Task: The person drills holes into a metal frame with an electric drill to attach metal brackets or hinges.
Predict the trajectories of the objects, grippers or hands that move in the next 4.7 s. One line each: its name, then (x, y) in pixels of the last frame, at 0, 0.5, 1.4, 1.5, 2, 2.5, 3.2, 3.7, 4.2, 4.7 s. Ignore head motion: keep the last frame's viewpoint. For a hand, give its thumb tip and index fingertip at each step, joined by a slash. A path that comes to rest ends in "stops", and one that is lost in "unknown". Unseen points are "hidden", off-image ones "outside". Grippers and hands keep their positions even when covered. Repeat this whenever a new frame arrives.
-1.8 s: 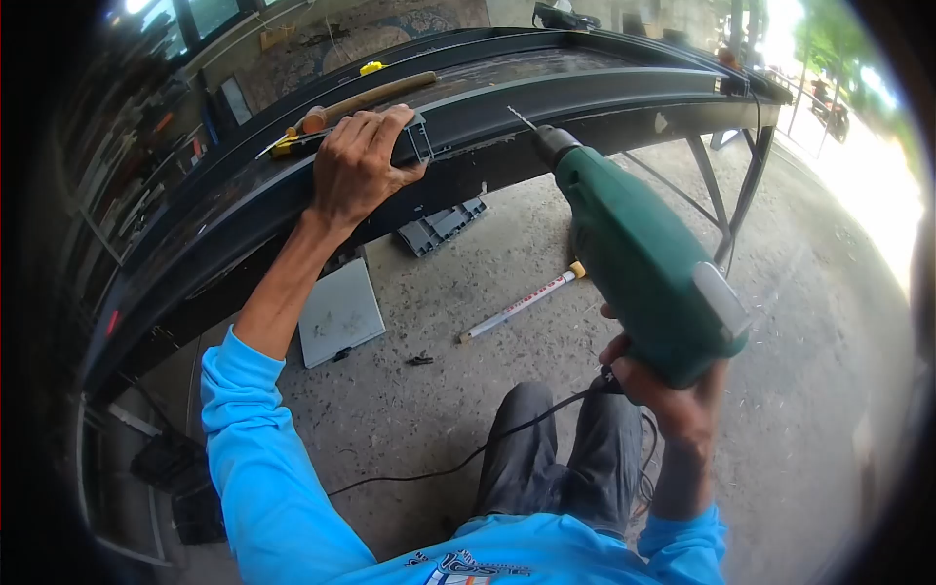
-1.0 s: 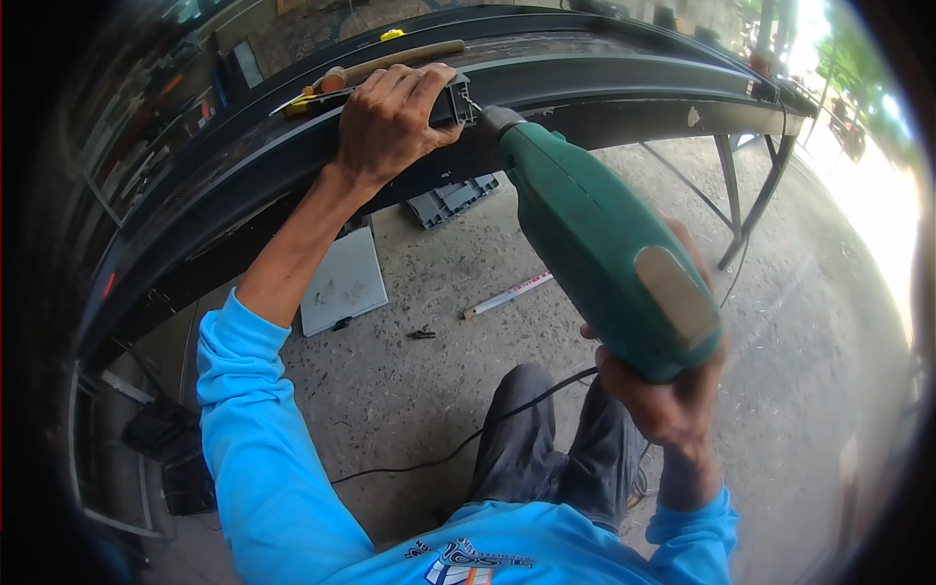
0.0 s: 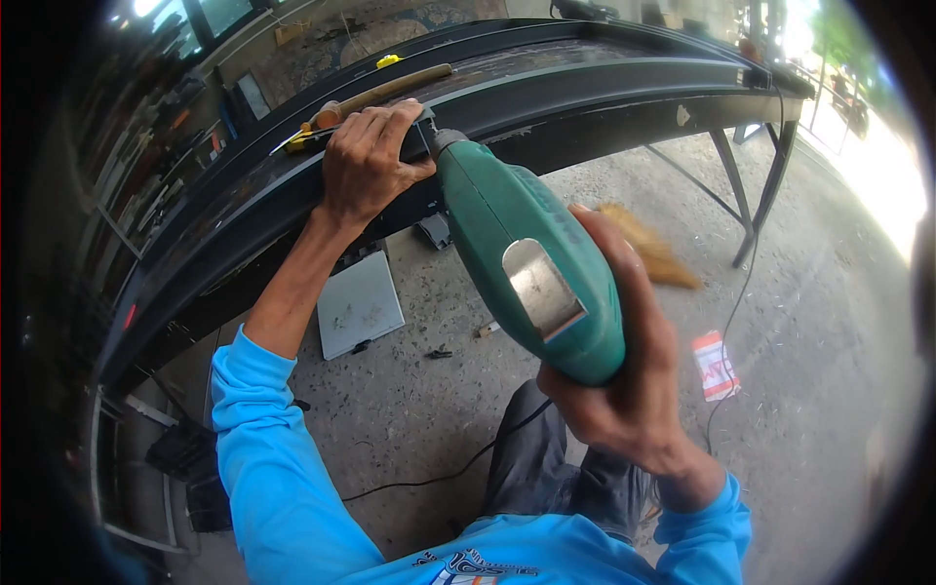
green corded electric drill: (526, 256) (525, 227) (510, 236) (518, 233) (504, 240) (507, 241) (512, 244) (571, 318) (550, 309) (558, 306)
left hand: (426, 152)/(419, 105) (404, 139)/(420, 106) (428, 153)/(419, 104) (427, 152)/(417, 106) (429, 152)/(421, 105) (434, 146)/(421, 102) (437, 155)/(420, 106) stops
right hand: (570, 373)/(579, 218) (537, 323)/(557, 230) (542, 338)/(551, 187) (537, 336)/(557, 187) (543, 343)/(553, 188) (543, 344)/(546, 195) (536, 342)/(557, 193) (575, 392)/(591, 317) (562, 388)/(593, 285) (545, 402)/(596, 296)

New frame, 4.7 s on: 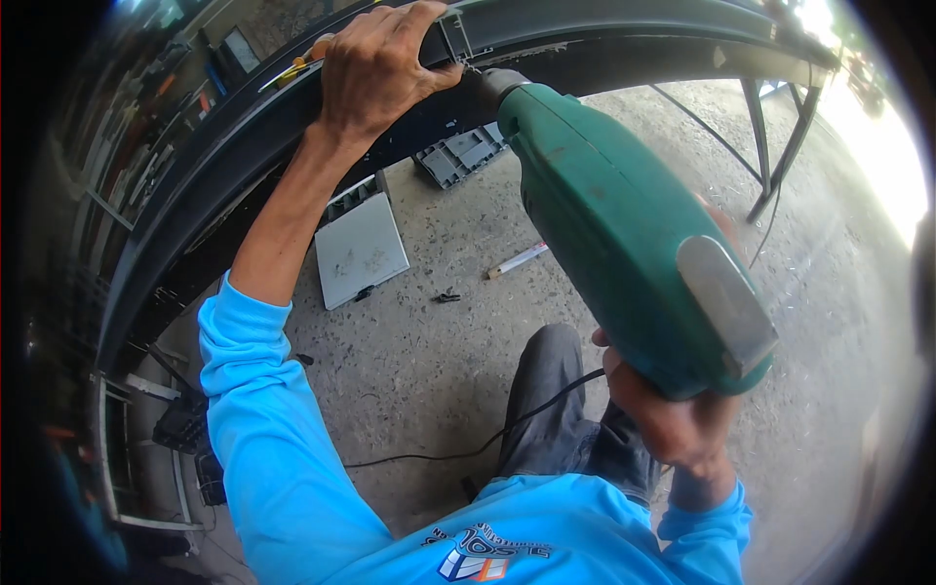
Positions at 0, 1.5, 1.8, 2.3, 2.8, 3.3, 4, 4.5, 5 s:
green corded electric drill: (629, 237) (558, 187) (559, 188) (560, 181) (562, 178) (572, 176) (635, 215) (592, 176) (599, 173)
small aluminium profile bracket: (455, 37) (478, 11) (471, 15) (461, 15) (443, 21) (430, 29) (215, 140) (207, 148) (200, 157)
left hand: (459, 66)/(449, 7) (484, 74)/(441, 8) (468, 71)/(444, 5) (477, 75)/(446, 3) (470, 69)/(443, 6) (455, 64)/(439, 12) (263, 83)/(231, 88) (467, 77)/(385, 29) (466, 72)/(386, 28)
right hand: (610, 357)/(673, 227) (582, 310)/(619, 140) (577, 307)/(619, 142) (595, 311)/(621, 136) (598, 312)/(616, 135) (595, 302)/(627, 137) (640, 329)/(682, 184) (608, 289)/(636, 141) (612, 289)/(636, 152)

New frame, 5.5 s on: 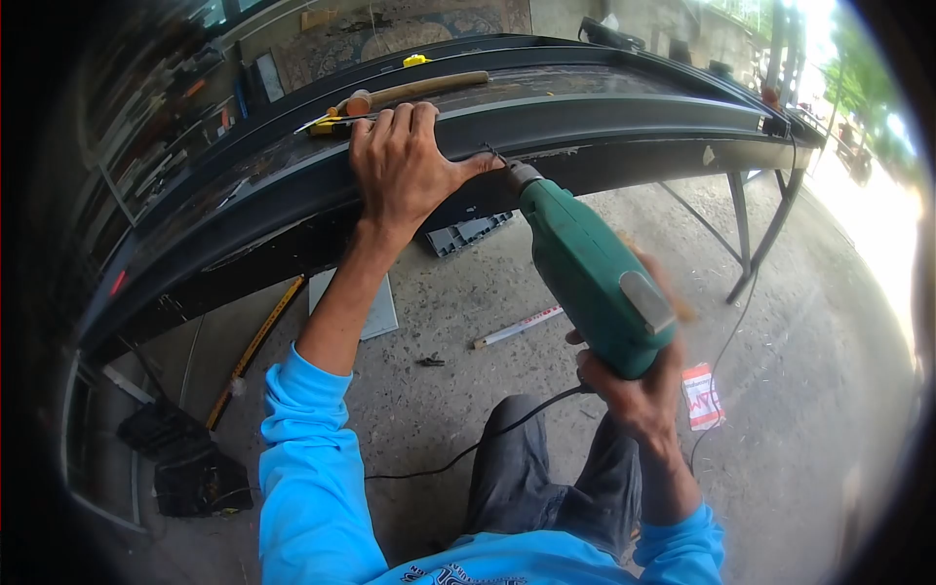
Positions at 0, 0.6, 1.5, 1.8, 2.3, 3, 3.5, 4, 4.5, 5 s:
green corded electric drill: (592, 271) (589, 273) (572, 273) (574, 269) (590, 262) (566, 277) (566, 276) (535, 251) (610, 269) (612, 245)
left hand: (501, 167)/(428, 118) (497, 166)/(429, 119) (464, 164)/(429, 99) (466, 158)/(428, 103) (465, 161)/(430, 98) (464, 158)/(428, 99) (465, 164)/(430, 102) (469, 170)/(432, 103) (494, 168)/(429, 114) (496, 145)/(431, 116)
right hand: (596, 363)/(629, 255) (591, 362)/(622, 258) (587, 377)/(608, 244) (596, 372)/(604, 233) (618, 363)/(621, 224) (594, 370)/(602, 243) (592, 373)/(603, 245) (564, 339)/(570, 220) (612, 374)/(642, 249) (610, 341)/(639, 229)

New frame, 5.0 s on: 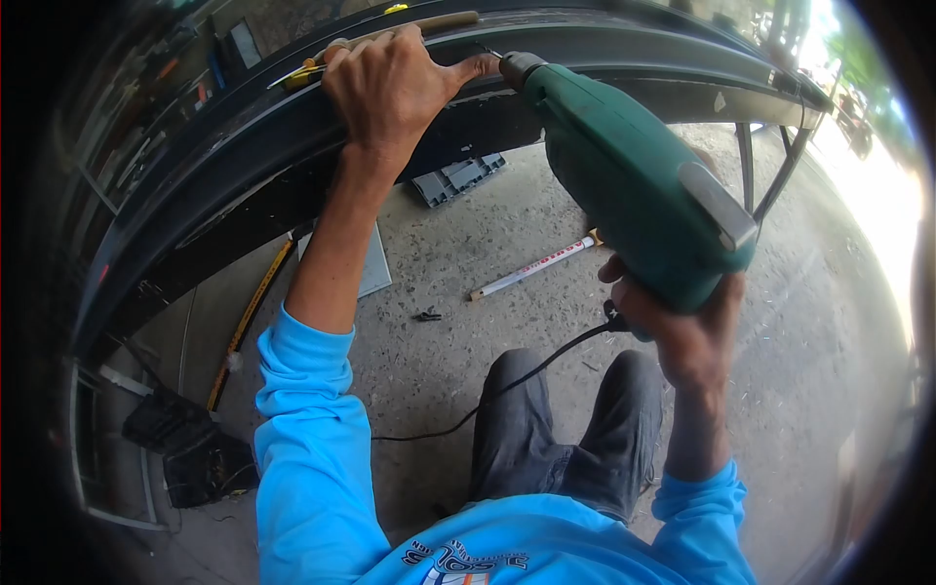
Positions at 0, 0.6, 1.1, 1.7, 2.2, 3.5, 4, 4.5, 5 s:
green corded electric drill: (638, 183) (642, 181) (639, 180) (638, 180) (636, 184) (632, 166) (652, 141) (606, 186) (633, 162)
left hand: (493, 75)/(416, 48) (492, 67)/(412, 53) (487, 66)/(409, 60) (488, 64)/(409, 61) (484, 63)/(406, 62) (474, 97)/(415, 49) (480, 92)/(402, 19) (469, 89)/(412, 26) (472, 88)/(414, 24)
right hand: (638, 296)/(666, 167) (640, 291)/(666, 164) (641, 291)/(671, 162) (643, 294)/(672, 157) (637, 295)/(666, 171) (648, 283)/(666, 109) (642, 266)/(675, 111) (620, 291)/(658, 140) (647, 270)/(671, 114)

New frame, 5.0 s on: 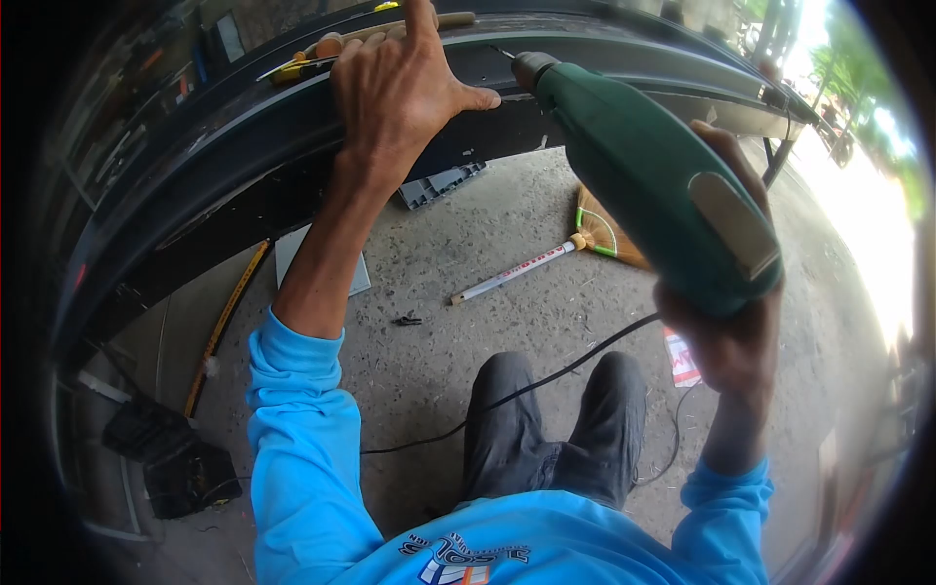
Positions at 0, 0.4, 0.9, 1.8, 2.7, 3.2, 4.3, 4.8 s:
green corded electric drill: (658, 183) (634, 222) (731, 250) (806, 347) (715, 325) (742, 203) hidden hidden
small aluminium profile bracket: hidden hidden hidden hidden hidden hidden (196, 147) (49, 331)
left hand: (479, 92)/(427, 21) (485, 92)/(428, 24) (482, 96)/(426, 30) (480, 90)/(427, 28) (470, 84)/(421, 24) (494, 95)/(436, 29) (188, 176)/(214, 122) (46, 320)/(56, 318)
right hand: (664, 285)/(698, 140) (645, 312)/(662, 164) (665, 289)/(690, 139) (663, 288)/(676, 144) (643, 296)/(665, 154) (668, 246)/(688, 123) unknown

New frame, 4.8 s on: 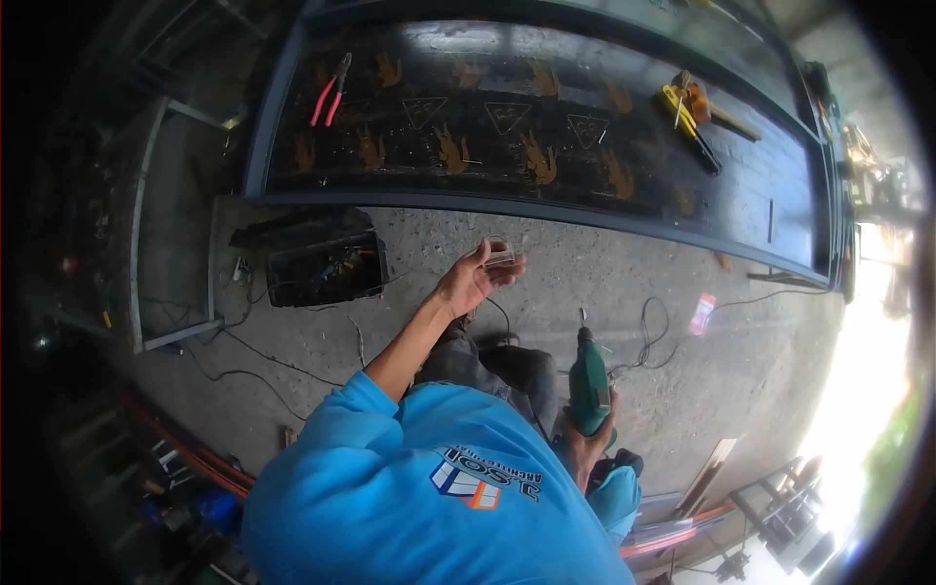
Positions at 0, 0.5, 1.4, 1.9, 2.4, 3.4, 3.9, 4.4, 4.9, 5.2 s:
green corded electric drill: (588, 383) (517, 357) (527, 272) (515, 284) (515, 284) (515, 284) (515, 284) (519, 264) stops
small aluminium profile bracket: (500, 259) (477, 236) (483, 173) (502, 242) (521, 221) (515, 214) stops
left hand: (489, 247)/(505, 244) (480, 248)/(480, 237) (474, 187)/(482, 156) (498, 249)/(499, 233) (503, 232)/(507, 229) (512, 216)/(518, 219) stops
right hand: (568, 425)/(613, 388) (511, 394)/(545, 359) (516, 275)/(516, 262) (515, 253)/(530, 252) (521, 220)/(525, 221) (522, 216)/(525, 218) (556, 229)/(564, 233) (497, 290)/(526, 278) (510, 277)/(533, 269) (507, 277)/(527, 261)

